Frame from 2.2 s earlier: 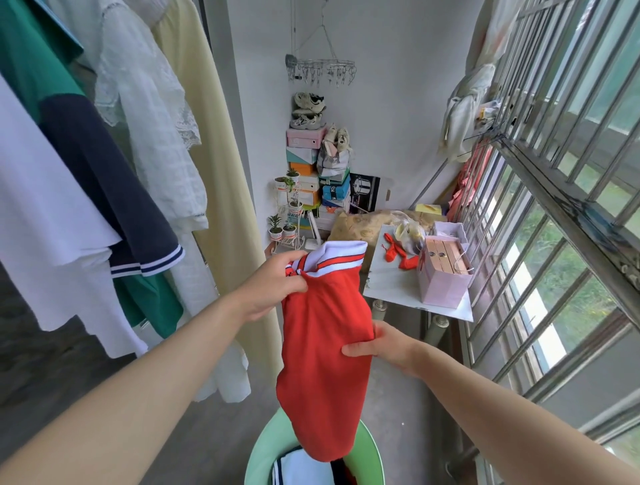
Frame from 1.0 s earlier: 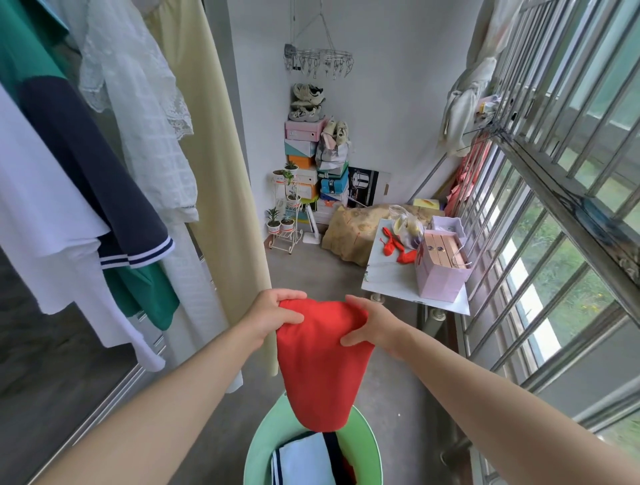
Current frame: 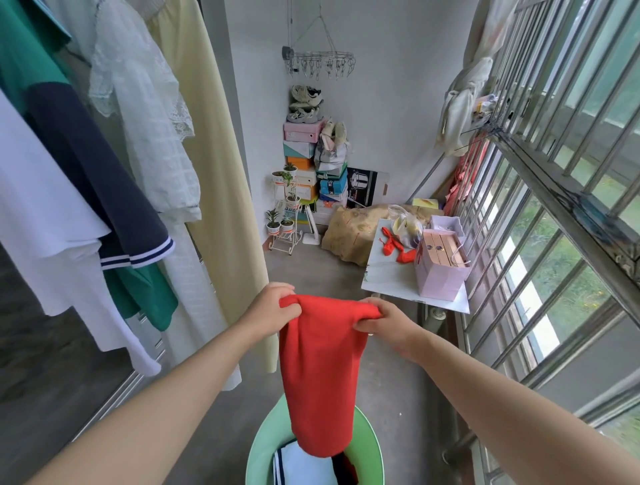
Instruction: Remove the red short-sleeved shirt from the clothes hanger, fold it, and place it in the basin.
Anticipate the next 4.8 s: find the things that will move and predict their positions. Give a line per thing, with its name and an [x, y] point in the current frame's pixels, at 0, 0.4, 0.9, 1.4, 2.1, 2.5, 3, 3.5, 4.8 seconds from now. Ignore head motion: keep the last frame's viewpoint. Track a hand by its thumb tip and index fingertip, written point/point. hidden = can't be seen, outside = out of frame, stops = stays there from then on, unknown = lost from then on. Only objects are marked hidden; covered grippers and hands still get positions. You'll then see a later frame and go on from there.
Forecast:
red short-sleeved shirt: [322, 370] [322, 369] [321, 349] [327, 374] [319, 361] [319, 369] [300, 372] [305, 353] [341, 338]
left hand: [298, 309]/[300, 308] [295, 290]/[299, 290] [254, 260]/[284, 276] [317, 340]/[305, 305] [301, 356]/[298, 321] [301, 357]/[291, 323] [274, 362]/[278, 346] [275, 344]/[283, 333] [306, 348]/[298, 326]
right hand: [354, 328]/[353, 314] [338, 335]/[330, 324] [332, 314]/[326, 319] [333, 337]/[331, 324] [340, 356]/[331, 316] [328, 349]/[336, 339] [312, 353]/[316, 322] [327, 376]/[334, 362] [372, 339]/[360, 337]

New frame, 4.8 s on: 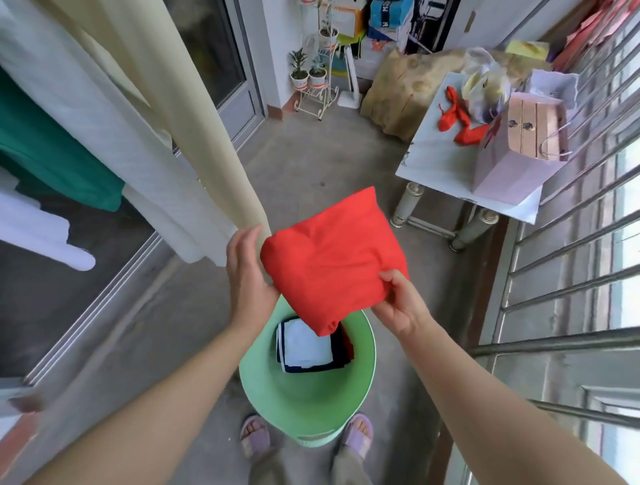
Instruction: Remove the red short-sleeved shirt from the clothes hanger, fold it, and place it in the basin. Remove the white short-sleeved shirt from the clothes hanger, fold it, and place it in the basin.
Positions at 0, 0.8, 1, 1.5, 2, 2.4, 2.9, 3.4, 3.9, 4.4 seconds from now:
red short-sleeved shirt: [335, 260] [306, 345] [310, 340] [311, 341] [308, 339] [307, 341] [307, 341] [307, 341] hidden hidden
left hand: [281, 268]/[273, 236] [281, 361]/[278, 343] [285, 357]/[280, 340] [291, 344]/[282, 339] [293, 346]/[279, 338] [279, 344]/[271, 333] [264, 340]/[268, 330] [187, 310]/[190, 304] outside unknown
right hand: [374, 276]/[365, 259] [327, 351]/[329, 349] [325, 356]/[327, 347] [328, 342]/[342, 339] [330, 343]/[344, 330] [332, 351]/[338, 337] [304, 343]/[296, 338] [267, 308]/[256, 305] [55, 187]/[19, 201] unknown

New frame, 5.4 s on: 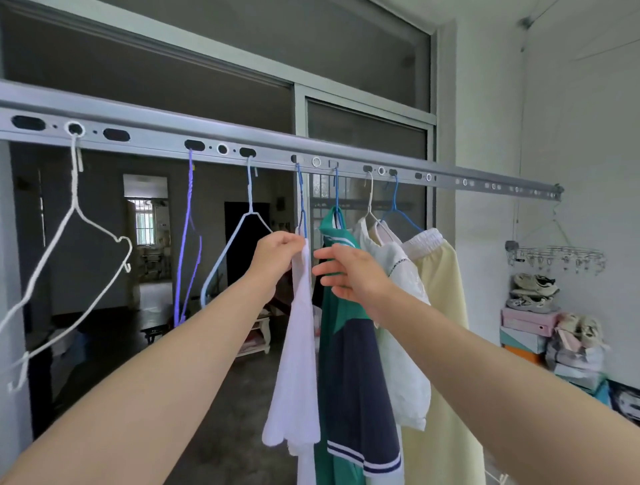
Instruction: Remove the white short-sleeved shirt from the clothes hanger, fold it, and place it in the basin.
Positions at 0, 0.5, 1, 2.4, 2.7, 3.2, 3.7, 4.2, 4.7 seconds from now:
white short-sleeved shirt: [297, 360] [278, 368] [262, 388] outside outside outside outside outside outside
dark blue wire hanger: [302, 215] [302, 215] [287, 236] [306, 306] stops
left hand: [301, 240]/[306, 242] [281, 261]/[254, 272] [235, 321]/[223, 318] [256, 482]/outside outside outside outside outside outside
right hand: [331, 248]/[313, 254] [269, 241]/[271, 244] [279, 218]/[273, 233] outside outside outside outside outside outside

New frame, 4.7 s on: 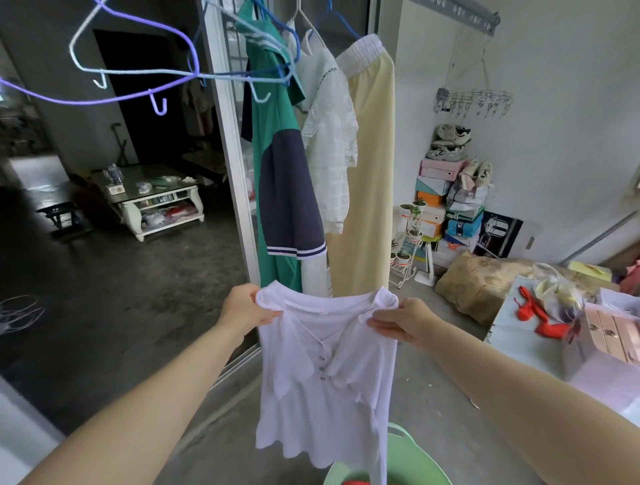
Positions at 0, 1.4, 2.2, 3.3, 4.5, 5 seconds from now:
white short-sleeved shirt: [325, 375] [328, 379] [332, 375] [364, 370] [349, 413] [346, 409]
left hand: [278, 318]/[270, 307] [327, 317]/[335, 312] [335, 319]/[338, 311] [331, 302]/[359, 316] [346, 366]/[341, 336] [335, 367]/[330, 347]
right hand: [372, 315]/[375, 313] [331, 308]/[343, 307] [356, 344]/[355, 335] [381, 333]/[366, 337] [372, 382]/[379, 327] [367, 363]/[370, 345]

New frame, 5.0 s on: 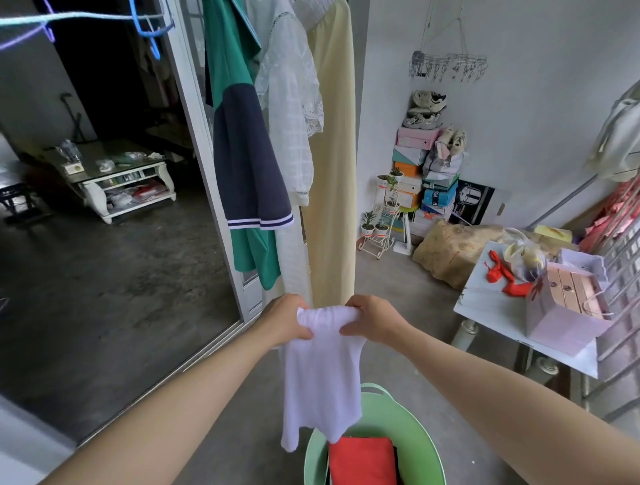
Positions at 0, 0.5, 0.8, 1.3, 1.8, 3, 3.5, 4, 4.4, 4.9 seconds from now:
white short-sleeved shirt: [323, 372] [323, 352] [322, 366] [335, 344] [341, 358] [384, 396] [403, 413] [386, 406] [406, 379] [395, 404]
left hand: [311, 334]/[305, 315] [318, 303]/[307, 299] [320, 291]/[305, 294] [290, 285]/[329, 309] [319, 337]/[336, 319] [343, 352]/[350, 348] [391, 366]/[395, 392] [390, 399]/[384, 395] [390, 364]/[401, 354] [360, 402]/[373, 385]
right hand: [342, 328]/[344, 311] [349, 328]/[341, 304] [338, 348]/[329, 336] [355, 291]/[343, 305] [356, 337]/[363, 305] [398, 379]/[398, 375] [403, 396]/[402, 392] [398, 433]/[405, 434] [438, 397]/[417, 409] [425, 394]/[408, 401]

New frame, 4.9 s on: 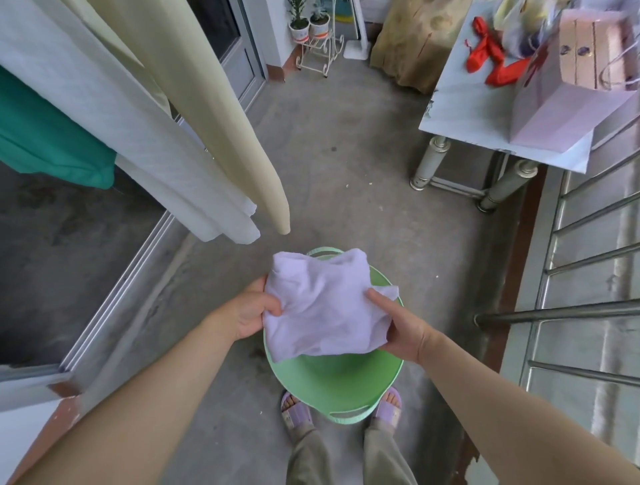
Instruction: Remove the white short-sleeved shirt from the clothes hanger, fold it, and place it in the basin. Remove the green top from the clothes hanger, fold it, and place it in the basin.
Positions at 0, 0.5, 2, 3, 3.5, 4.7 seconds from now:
white short-sleeved shirt: [325, 305] [332, 329] [329, 307] [322, 310] stops
left hand: [278, 314]/[299, 282] [309, 313]/[315, 312] [314, 325]/[299, 313] [307, 341]/[314, 325] [295, 332]/[303, 328] [43, 283]/[65, 270]
right hand: [361, 291]/[345, 292] [357, 329]/[356, 329] [353, 316]/[352, 313] [346, 331]/[331, 325] [355, 330]/[342, 326] [155, 265]/[111, 287]

